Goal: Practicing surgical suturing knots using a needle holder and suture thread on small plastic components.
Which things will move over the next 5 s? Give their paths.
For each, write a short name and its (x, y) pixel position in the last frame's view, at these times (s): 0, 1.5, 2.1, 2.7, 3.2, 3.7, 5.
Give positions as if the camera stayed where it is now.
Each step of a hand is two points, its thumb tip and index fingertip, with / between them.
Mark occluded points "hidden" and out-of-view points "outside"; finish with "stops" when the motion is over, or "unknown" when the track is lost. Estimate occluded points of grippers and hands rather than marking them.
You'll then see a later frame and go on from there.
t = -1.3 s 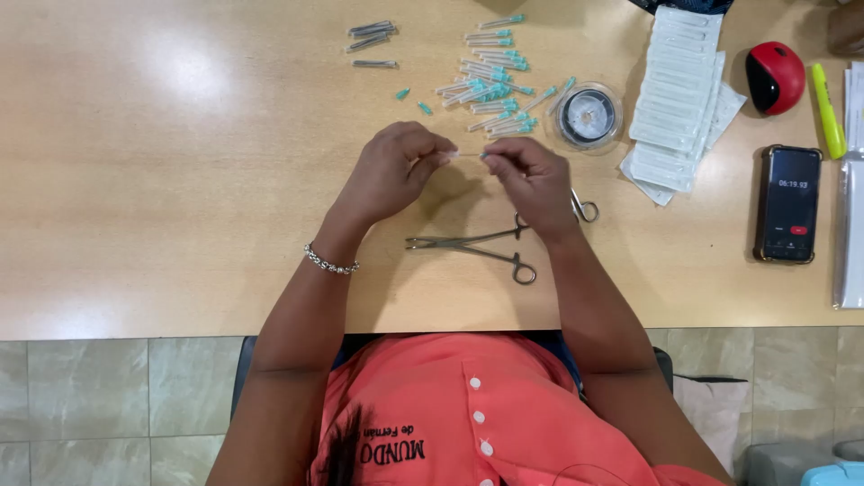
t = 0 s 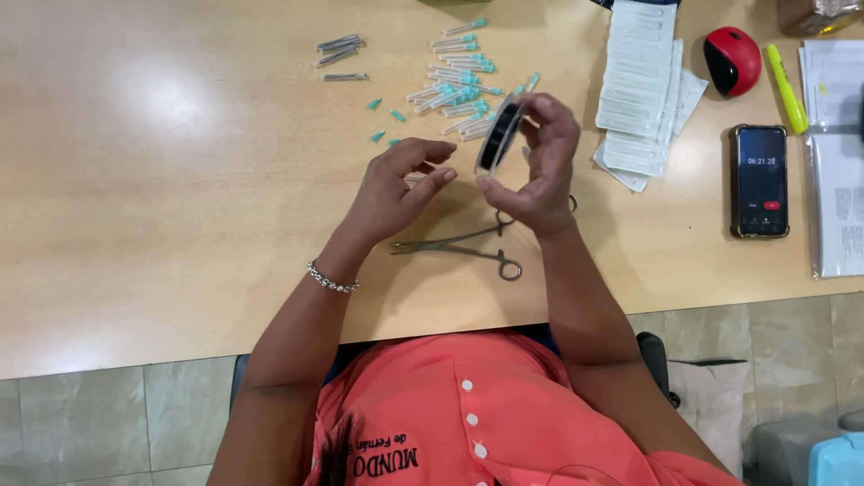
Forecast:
spool of black thread: (501, 135) (488, 160) (483, 148) (476, 147) (478, 143) (474, 147) (582, 121)
left hand: (451, 173)/(454, 151) (471, 190)/(461, 145) (448, 165)/(446, 148) (442, 162)/(448, 155) (431, 152)/(431, 148) (436, 162)/(443, 164) (190, 79)/(200, 79)
right hand: (483, 173)/(536, 108) (498, 151)/(503, 143) (505, 147)/(502, 120) (509, 140)/(501, 113) (510, 140)/(500, 122) (500, 147)/(492, 137) (552, 140)/(533, 123)

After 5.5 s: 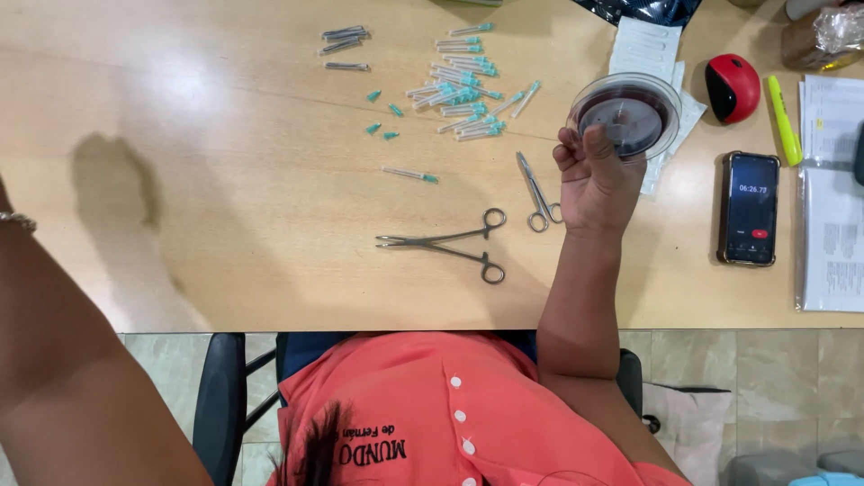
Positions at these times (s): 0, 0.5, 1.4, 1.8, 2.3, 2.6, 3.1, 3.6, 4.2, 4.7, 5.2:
spool of black thread: (625, 119) (569, 129) (576, 117) (558, 125) stops
small steel scissors: (536, 193) (536, 193) (536, 193) (536, 193) (557, 194) (565, 197) (545, 194) stops
needle with teal hub: (427, 177) (427, 177) (427, 177) (427, 177) (427, 177) (427, 177) (427, 177) hidden hidden hidden (401, 113)
length of black suture thread: (338, 107) (336, 122) (368, 152) (367, 148) (367, 149) (365, 149) (365, 152) (375, 146) (425, 129) (457, 136) (464, 161)
right hand: (590, 125)/(598, 115) (531, 142)/(548, 141) (569, 112)/(605, 107) (575, 144)/(597, 138) (560, 228)/(569, 215) (570, 227)/(556, 230) (539, 227)/(538, 221) (540, 149)/(540, 142) (654, 95)/(651, 87) (617, 93)/(615, 92) (512, 109)/(516, 99)

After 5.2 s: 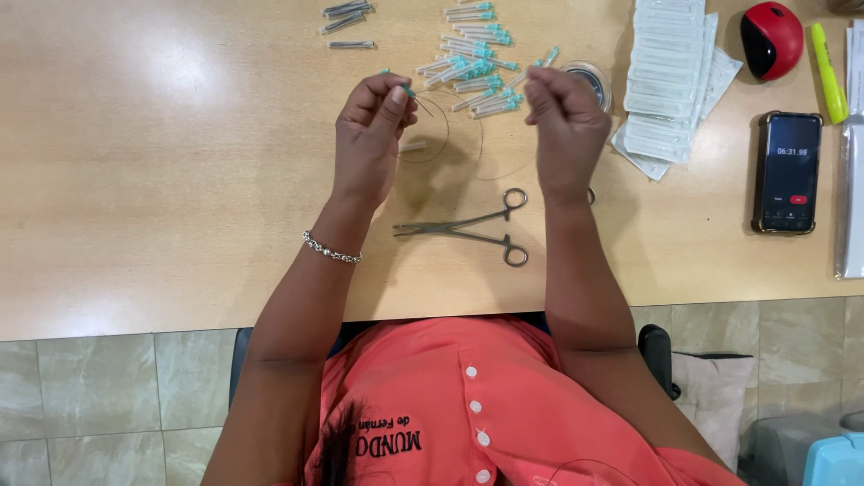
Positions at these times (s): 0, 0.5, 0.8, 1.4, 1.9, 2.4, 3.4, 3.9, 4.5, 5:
needle with teal hub: (410, 94) (390, 86) (392, 90) (390, 90) (385, 94) (397, 101) stops
length of black suture thread: (479, 142) (441, 125) (441, 122) (440, 120) (439, 118) stops
left hand: (400, 93)/(407, 86) (375, 83)/(381, 82) (379, 84)/(384, 82) (398, 94)/(388, 76) (396, 96)/(386, 92) (407, 104)/(399, 99) stops
right hand: (530, 83)/(534, 72) (461, 121)/(462, 115) (460, 127)/(460, 125) (458, 132)/(458, 137) (452, 132)/(453, 136) (456, 140)/(455, 146) (457, 138)/(455, 149) (458, 138)/(455, 147) (458, 140)/(455, 149) (437, 136)/(443, 136)

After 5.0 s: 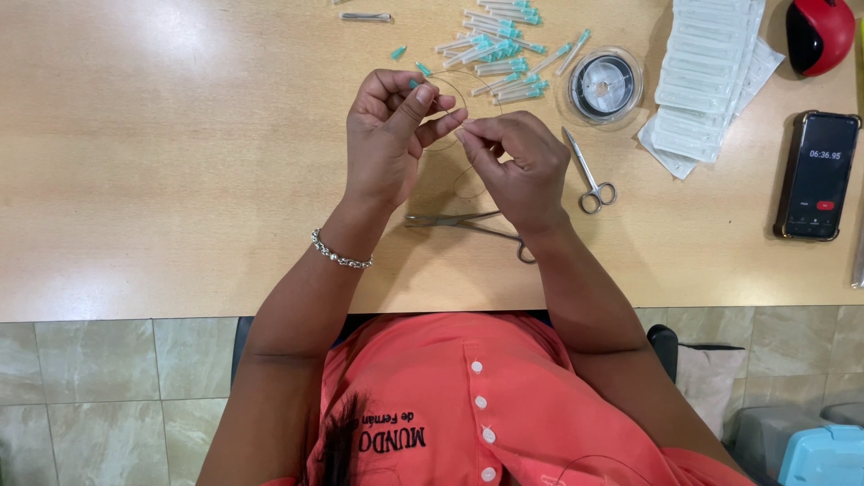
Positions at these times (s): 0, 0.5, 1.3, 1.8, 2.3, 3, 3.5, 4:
needle with teal hub: (414, 85) (409, 83) (413, 85) (393, 74) (424, 89) (471, 131) stops
length of black suture thread: (463, 103) (463, 102) (461, 103) (462, 106) (461, 102) (523, 81) (496, 147) (472, 205)
left hand: (429, 91)/(419, 87) (422, 88)/(414, 82) (426, 93)/(418, 86) (404, 77)/(396, 75) (436, 97)/(428, 77) (475, 138)/(477, 116) (478, 140)/(480, 122) (479, 142)/(479, 124)
right hand: (461, 128)/(469, 129) (449, 146)/(480, 116) (457, 131)/(470, 112) (460, 129)/(468, 123) (443, 160)/(482, 112) (664, 47)/(647, 60) (492, 117)/(484, 102) (654, 50)/(649, 52)

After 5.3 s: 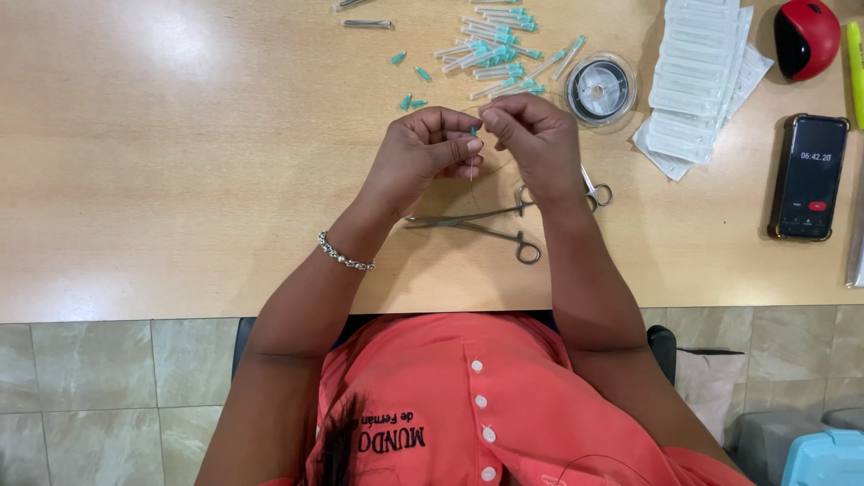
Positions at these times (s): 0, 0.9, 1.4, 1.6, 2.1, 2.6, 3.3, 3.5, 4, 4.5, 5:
steel needle holder: (468, 223) (468, 223) (468, 223) (468, 223) (474, 232) (478, 241) (425, 132) (428, 130) stops
needle with teal hub: (474, 135) (475, 137) (450, 117) (420, 85) (394, 63) (383, 55) (396, 51) (407, 61) stops
length of black suture thread: (475, 189) (502, 178) (479, 189) (475, 144) (473, 135) (473, 136) (475, 129) stops
left hand: (479, 143)/(476, 127) (480, 146)/(478, 129) (453, 118)/(453, 107) (410, 89)/(413, 79) (380, 60)/(379, 52) (372, 56)/(370, 50) (391, 57)/(383, 53) (403, 64)/(397, 59) (403, 63)/(395, 59) (404, 68)/(396, 63) (404, 65)/(407, 57)
right hand: (485, 113)/(488, 113) (488, 107)/(489, 111) (488, 128)/(487, 110) (504, 218)/(499, 196) (524, 270)/(517, 224) (522, 270)/(525, 242) (405, 226)/(417, 200) (411, 221)/(424, 204) (412, 205)/(433, 197) stops

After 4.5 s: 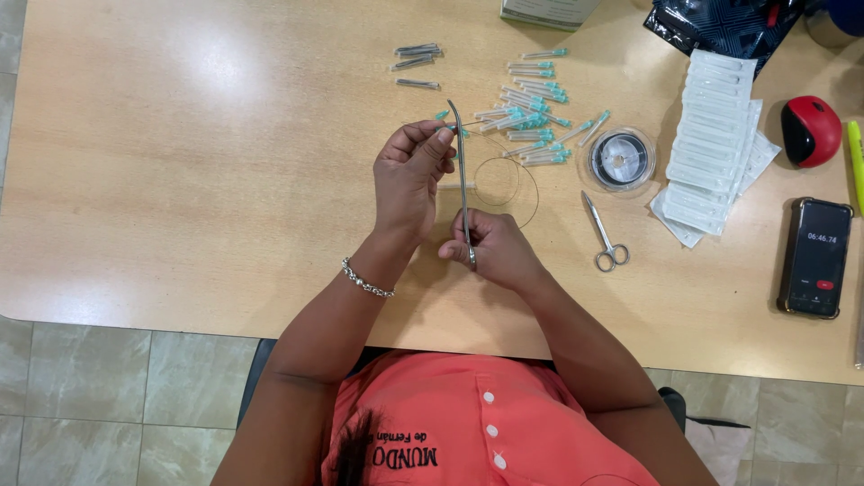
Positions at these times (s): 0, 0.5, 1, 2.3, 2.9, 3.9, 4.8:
steel needle holder: (463, 184) (465, 184) (468, 189) (454, 268) (461, 275) stops
needle with teal hub: (454, 127) (453, 126) (454, 135) (437, 115) (490, 169) (487, 176) (434, 132)
length of black suture thread: (506, 185) (506, 186) (507, 187) (503, 193) (507, 234) (533, 197) hidden
left hand: (448, 132)/(440, 127) (448, 131)/(450, 123) (447, 132)/(458, 138) (425, 121)/(431, 118) (481, 164)/(489, 171) (478, 174)/(479, 178) (431, 135)/(439, 123)
right hand: (439, 249)/(458, 246) (439, 247)/(461, 249) (472, 264)/(469, 267) (502, 308)/(501, 267) (492, 192)/(505, 168) (679, 162)/(681, 163) (576, 152)/(574, 153)

